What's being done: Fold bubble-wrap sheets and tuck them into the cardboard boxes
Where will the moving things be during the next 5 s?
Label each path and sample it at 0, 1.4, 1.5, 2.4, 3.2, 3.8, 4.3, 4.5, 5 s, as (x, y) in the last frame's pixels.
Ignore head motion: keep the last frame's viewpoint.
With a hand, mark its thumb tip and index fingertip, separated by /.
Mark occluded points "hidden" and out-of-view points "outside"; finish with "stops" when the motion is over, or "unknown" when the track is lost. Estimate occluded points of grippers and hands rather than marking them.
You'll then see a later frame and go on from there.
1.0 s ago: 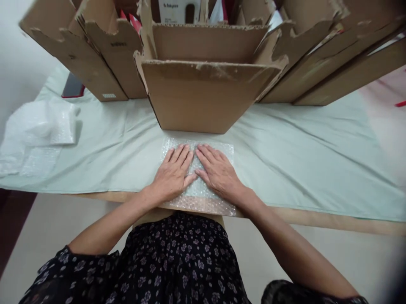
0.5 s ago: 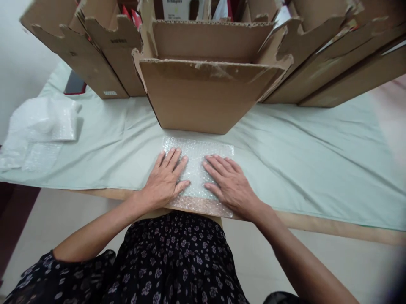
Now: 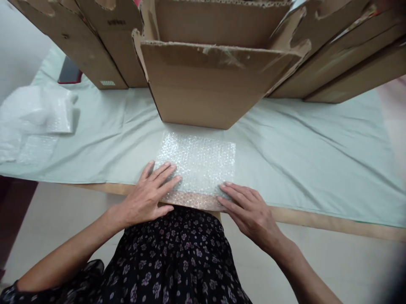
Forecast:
clear bubble-wrap sheet: (195, 171) (198, 169) (196, 170) (202, 167) (194, 168) (205, 182) (202, 188) (200, 189) hidden
left hand: (172, 202)/(182, 178) (167, 156)/(167, 140) (163, 159)/(163, 144) (192, 174)/(200, 163) (164, 159)/(162, 154) (165, 176)/(174, 161) (163, 178)/(172, 181) (163, 181)/(172, 184) outside
right hand: (225, 203)/(216, 199) (225, 166)/(228, 168) (226, 165)/(227, 161) (219, 178)/(206, 165) (223, 164)/(227, 164) (241, 190)/(245, 162) (241, 211)/(235, 198) (231, 207)/(220, 200) unknown

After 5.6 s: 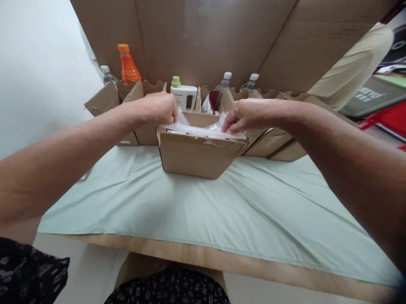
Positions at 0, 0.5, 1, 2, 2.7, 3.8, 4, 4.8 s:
clear bubble-wrap sheet: (199, 129) (198, 135) (199, 135) (151, 130) (177, 134) (177, 142) (177, 130) (182, 102)
cardboard box with white and purple packs: (197, 148) (197, 148) (197, 148) (149, 143) (178, 144) (178, 149) (177, 138) (180, 109)
left hand: (167, 121)/(171, 125) (166, 138)/(171, 139) (174, 121)/(174, 122) unknown
right hand: (223, 120)/(232, 134) (229, 144)/(228, 146) unknown

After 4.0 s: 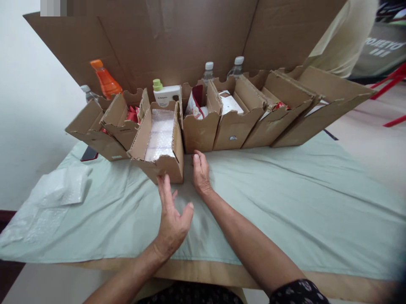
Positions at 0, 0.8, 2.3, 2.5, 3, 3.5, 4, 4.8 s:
clear bubble-wrap sheet: (161, 137) (164, 105) stops
cardboard box with white and purple packs: (159, 146) (158, 113) stops
cardboard box with red snack packets: (127, 121) (127, 121) (117, 123) (106, 132) (133, 167) (172, 164) (180, 156) (178, 155)
left hand: (188, 199)/(167, 173) (192, 194)/(192, 178) (197, 193)/(192, 177) (197, 194)/(192, 177) (203, 263)/(207, 246) (151, 192)/(139, 173) (152, 184)/(155, 174) (121, 192)/(114, 180)
right hand: (196, 154)/(192, 150) (183, 162)/(179, 162) (132, 129)/(130, 128) (125, 137)/(130, 140) (181, 166)/(182, 163) (202, 193)/(204, 178) (214, 180)/(212, 178) (209, 184)/(211, 182)

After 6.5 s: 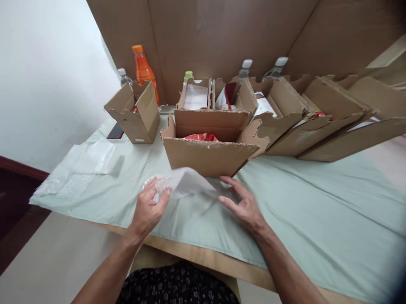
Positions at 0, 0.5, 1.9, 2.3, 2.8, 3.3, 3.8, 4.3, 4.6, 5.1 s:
clear bubble-wrap sheet: (184, 182) (201, 206) (200, 220) (200, 216) (209, 232) (212, 233) (212, 219) (213, 218) (213, 224) (200, 226)
left hand: (169, 188)/(174, 186) (178, 171)/(182, 169) (199, 224)/(204, 199) (197, 217)/(201, 194) (180, 242)/(192, 214) (174, 249)/(187, 242) (184, 206)/(179, 208) (185, 205)/(178, 207) (184, 207)/(186, 198) (182, 189)/(186, 184)
right hand: (217, 197)/(218, 178) (228, 206)/(238, 218) (204, 214)/(203, 195) (205, 210)/(206, 192) (241, 285)/(234, 246) (258, 266)/(240, 255) (243, 224)/(248, 231) (240, 217)/(244, 219) (243, 225)/(245, 221) (225, 248)/(225, 218)

